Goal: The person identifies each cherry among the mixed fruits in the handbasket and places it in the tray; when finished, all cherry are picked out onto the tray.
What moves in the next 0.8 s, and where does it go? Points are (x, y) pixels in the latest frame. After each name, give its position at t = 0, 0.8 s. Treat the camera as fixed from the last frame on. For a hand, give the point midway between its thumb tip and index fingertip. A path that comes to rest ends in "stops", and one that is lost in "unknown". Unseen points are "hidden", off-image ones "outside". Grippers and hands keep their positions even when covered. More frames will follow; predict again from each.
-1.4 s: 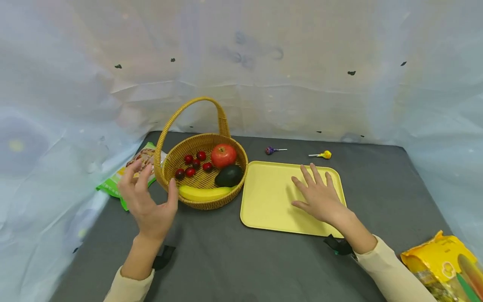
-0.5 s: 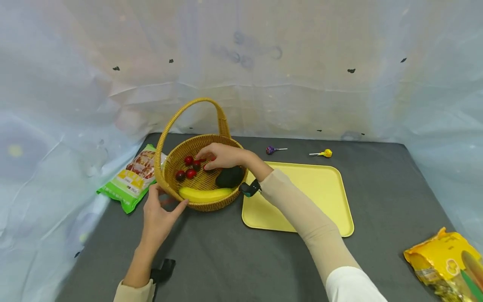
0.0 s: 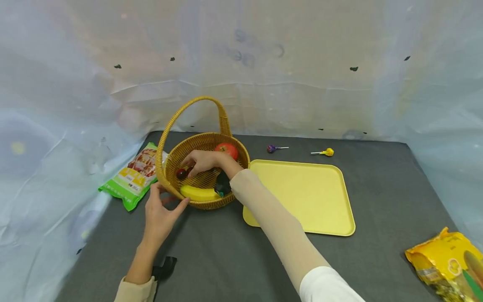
right hand: (180, 171) (188, 181)

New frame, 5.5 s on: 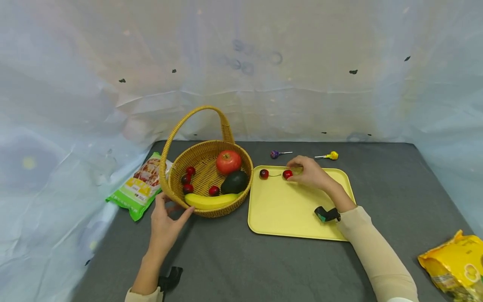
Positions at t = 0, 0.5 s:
right hand: (284, 173) (210, 162)

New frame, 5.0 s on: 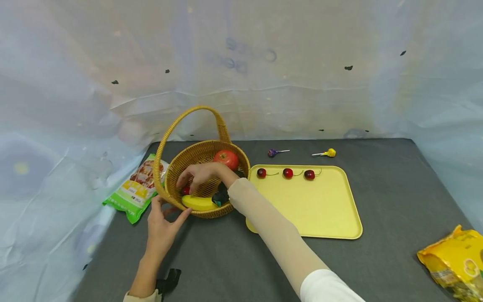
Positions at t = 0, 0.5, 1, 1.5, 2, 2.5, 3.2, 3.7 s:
red cherry: (186, 190) (206, 193) (205, 194) (207, 191) (246, 172) (267, 191) (265, 195) hidden
right hand: (178, 191) (186, 195) (198, 196) (199, 191) (240, 174) (261, 194) (256, 195) (187, 169)

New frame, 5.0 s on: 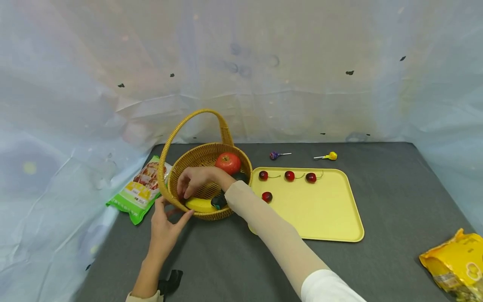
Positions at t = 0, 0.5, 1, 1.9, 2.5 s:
red cherry: hidden (190, 203) (224, 184) (289, 196) hidden
right hand: (177, 197) (185, 205) (220, 188) (284, 198) (202, 165)

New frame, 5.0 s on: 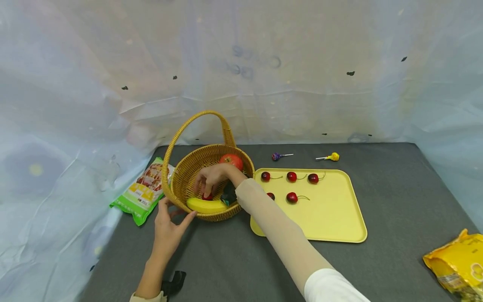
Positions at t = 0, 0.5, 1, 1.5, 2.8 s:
red cherry: (208, 196) (207, 194) (251, 169) (311, 190) (319, 197)
right hand: (196, 195) (199, 195) (244, 170) (305, 189) (314, 200)

